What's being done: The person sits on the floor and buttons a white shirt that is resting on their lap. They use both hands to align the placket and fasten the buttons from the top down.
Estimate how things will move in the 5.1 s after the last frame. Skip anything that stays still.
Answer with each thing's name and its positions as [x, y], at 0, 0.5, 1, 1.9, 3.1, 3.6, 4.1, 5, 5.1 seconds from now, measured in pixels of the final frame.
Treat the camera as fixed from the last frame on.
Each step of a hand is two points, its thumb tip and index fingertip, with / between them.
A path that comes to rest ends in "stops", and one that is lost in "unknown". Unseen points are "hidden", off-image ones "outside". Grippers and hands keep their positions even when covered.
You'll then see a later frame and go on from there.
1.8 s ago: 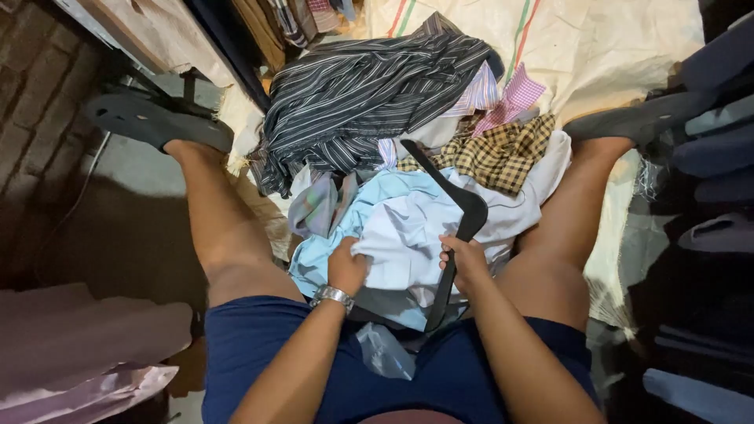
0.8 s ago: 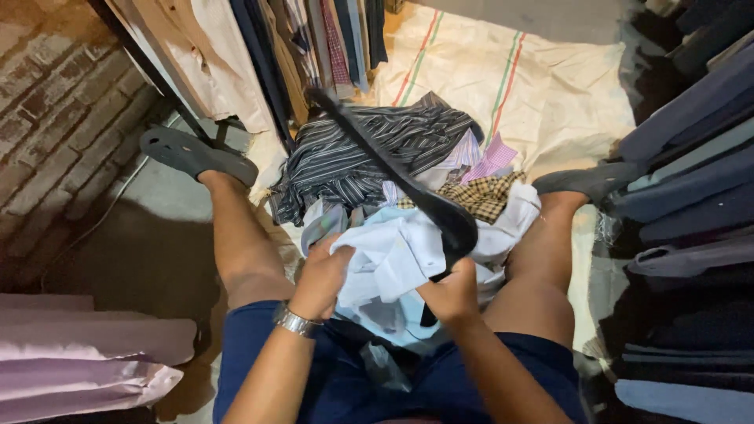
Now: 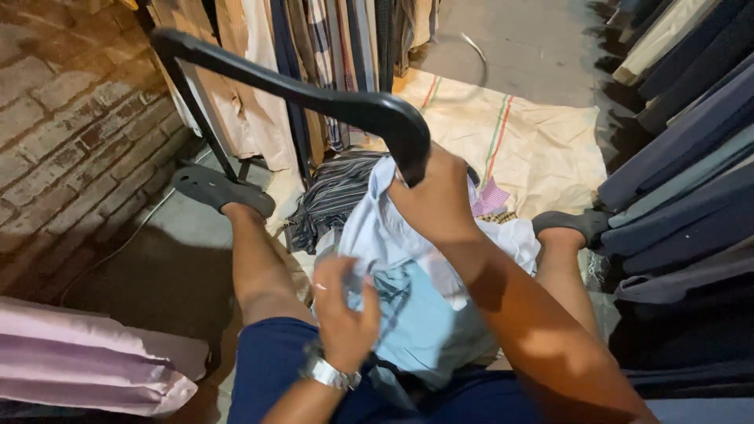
white button-up shirt: [395, 230] [362, 178] [372, 203] [410, 246] [390, 266] [388, 280] [387, 272] [452, 216] [457, 207]
black hanger with metal hook: [398, 124] outside [644, 6] [599, 184] [457, 253] [459, 287] [444, 246] [473, 114] [477, 119]
left hand: [363, 279]/[357, 260] [403, 235]/[400, 247] [287, 179]/[281, 158] [367, 150]/[352, 158] [424, 248]/[413, 211] [411, 238]/[421, 238] [407, 230]/[396, 208] [448, 162]/[405, 140] [453, 169]/[407, 146]
right hand: [403, 176]/[413, 177] [407, 10]/outside [571, 107]/[583, 80] [606, 217]/[597, 213] [474, 277]/[454, 276] [437, 309]/[441, 264] [447, 290]/[447, 273] [454, 218]/[452, 208] [446, 230]/[438, 218]

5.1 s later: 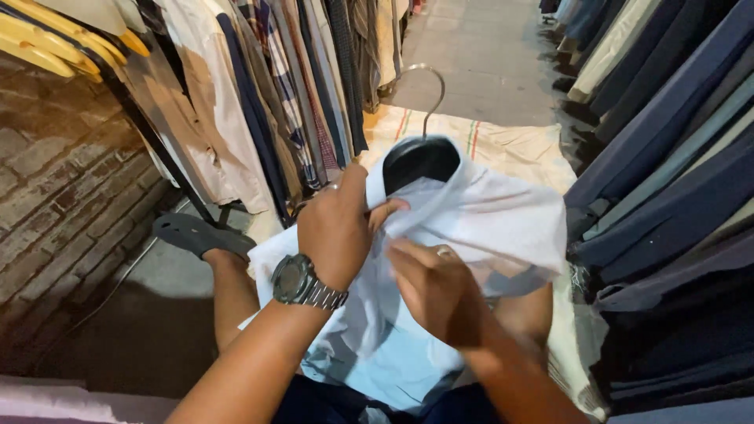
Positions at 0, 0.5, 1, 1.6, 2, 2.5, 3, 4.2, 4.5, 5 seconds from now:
white button-up shirt: [412, 241] [421, 264] [409, 263] [407, 144] [457, 317] [434, 326] [397, 338] [409, 364] [405, 367] [402, 363]
black hanger with metal hook: [421, 159] [444, 159] [432, 147] outside [473, 126] [427, 92] [387, 252] [391, 273] stops
left hand: [405, 206]/[359, 188] [411, 240]/[375, 182] [348, 197]/[328, 190] outside [349, 278]/[289, 238] [365, 181]/[324, 168] [362, 275]/[347, 270] [393, 306]/[391, 305] [389, 309]/[388, 308] [382, 316]/[382, 317]
right hand: [405, 264]/[397, 254] [483, 205]/[485, 166] [523, 200]/[518, 169] outside [641, 247]/[624, 185] [550, 172]/[528, 145] [437, 280]/[425, 263] [407, 317]/[401, 301] [406, 313]/[404, 297] [406, 304]/[404, 295]

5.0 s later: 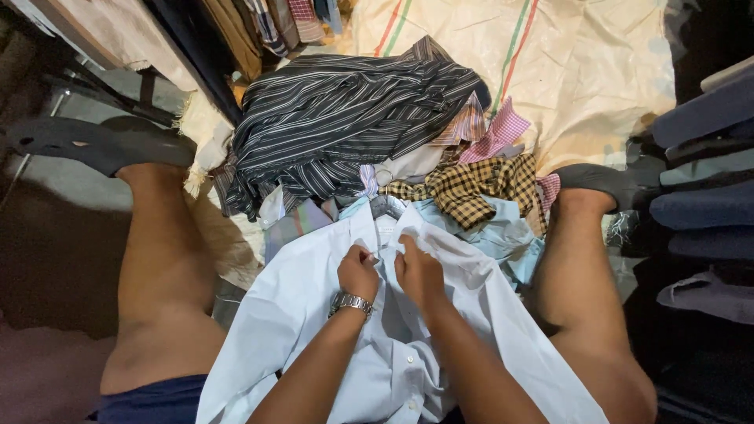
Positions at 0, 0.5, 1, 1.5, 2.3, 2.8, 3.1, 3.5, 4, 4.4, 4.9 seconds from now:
white button-up shirt: [389, 324] [384, 324] [389, 328] [394, 337] [381, 353] [380, 351] [380, 350] [375, 352] [372, 353] [374, 359] [376, 359]
black hanger with metal hook: [386, 206] [386, 206] [386, 206] [396, 223] [390, 249] [380, 255] stops
left hand: [370, 257]/[370, 259] [373, 259]/[373, 257] [375, 259]/[375, 255] [385, 269]/[389, 264] [380, 295]/[384, 289] [379, 294]/[382, 289] [377, 294]/[381, 289] [378, 294]/[380, 291] [376, 293]/[376, 290] [376, 295]/[379, 290] [374, 295]/[374, 297]
right hand: [402, 256]/[401, 242] [390, 265]/[383, 252] [409, 255]/[421, 259] [404, 272]/[412, 268] [387, 295]/[390, 289] [389, 298]/[390, 291] [387, 300]/[388, 294] [380, 304]/[379, 296] [379, 307]/[376, 294] [381, 309]/[378, 297] [379, 314]/[377, 313]

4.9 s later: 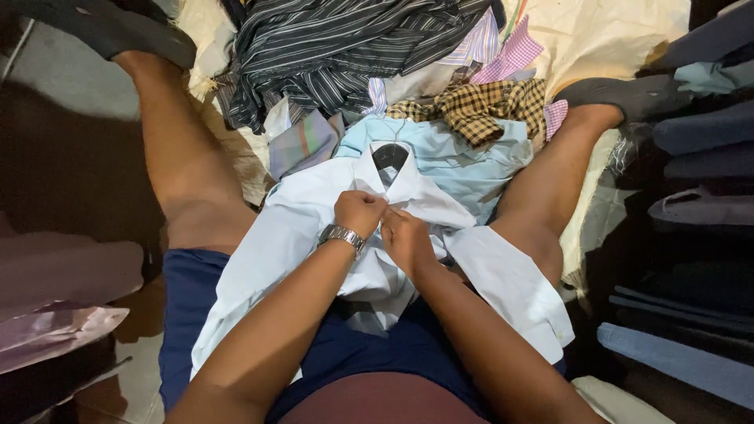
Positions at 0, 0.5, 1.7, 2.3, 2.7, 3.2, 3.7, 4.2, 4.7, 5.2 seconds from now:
left hand: [379, 203]/[378, 207] [380, 201]/[383, 201] [385, 202]/[384, 200] [384, 192]/[385, 187] [389, 198]/[390, 195] [389, 202]/[392, 201] [385, 197]/[388, 195] [382, 200]/[387, 200] [382, 189]/[381, 179] [386, 189]/[389, 178]
right hand: [384, 219]/[382, 220] [390, 204]/[389, 198] [394, 204]/[391, 204] [391, 198]/[394, 192] [397, 197]/[395, 197] [396, 197]/[396, 200] [391, 198]/[395, 198] [392, 199]/[393, 197] [390, 194]/[393, 190] [399, 188]/[399, 192]

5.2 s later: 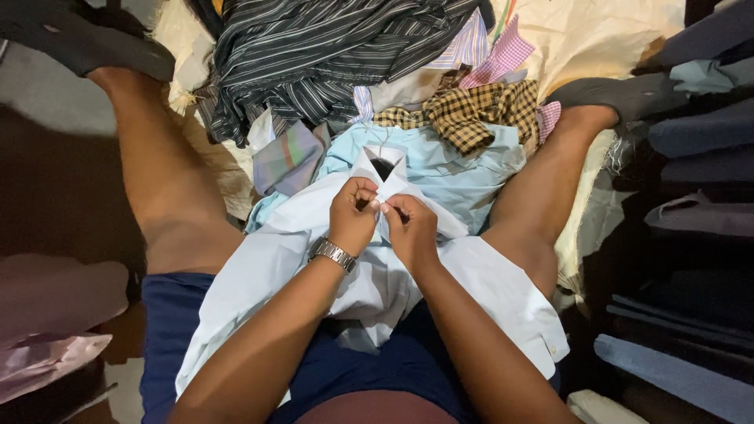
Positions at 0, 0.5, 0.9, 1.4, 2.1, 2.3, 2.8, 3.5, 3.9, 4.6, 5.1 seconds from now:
white button-up shirt: [377, 269] [373, 268] [376, 269] [381, 266] [378, 266] [379, 266] [382, 267] [381, 272] [378, 261] [372, 252] [369, 251]
left hand: [373, 203]/[376, 192] [379, 204]/[374, 201] [379, 202]/[366, 193] [381, 199]/[376, 188] [387, 200]/[382, 194] [382, 198]/[379, 189] [380, 194]/[377, 188] [388, 199]/[391, 182] [376, 205]/[355, 181] [372, 185]/[380, 178] [374, 183]/[373, 175]
right hand: [386, 203]/[386, 206] [386, 209]/[386, 210] [386, 206]/[387, 208] [392, 201]/[397, 203] [398, 200]/[398, 209] [402, 196]/[397, 205] [389, 202]/[392, 202] [396, 204]/[392, 207] [405, 205]/[404, 202] [394, 184]/[390, 175] [400, 176]/[398, 178]

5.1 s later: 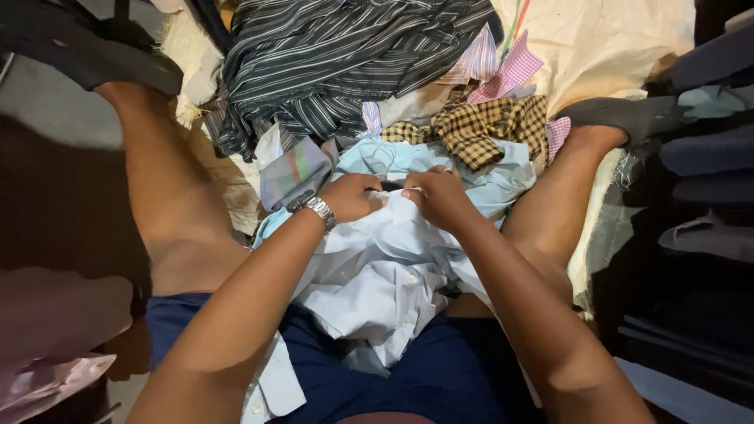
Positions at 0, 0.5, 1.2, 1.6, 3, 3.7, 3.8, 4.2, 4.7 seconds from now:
white button-up shirt: [377, 269] [378, 267] [380, 270] [394, 271] [391, 301] [382, 285] stops
black hanger with metal hook: [391, 185] [386, 168] [382, 163] [382, 163] [400, 210] [389, 203] stops
left hand: [383, 201]/[381, 191] [368, 172]/[371, 158] [366, 215]/[368, 203] [392, 205]/[393, 201] [390, 284]/[395, 279] [378, 262]/[386, 254] stops
right hand: [409, 193]/[407, 194] [414, 207]/[414, 196] [398, 206]/[402, 199] [403, 205]/[405, 202] [404, 283]/[407, 281] [395, 264]/[397, 262] [394, 264]/[396, 264] [390, 267]/[393, 263] [388, 267]/[390, 261]

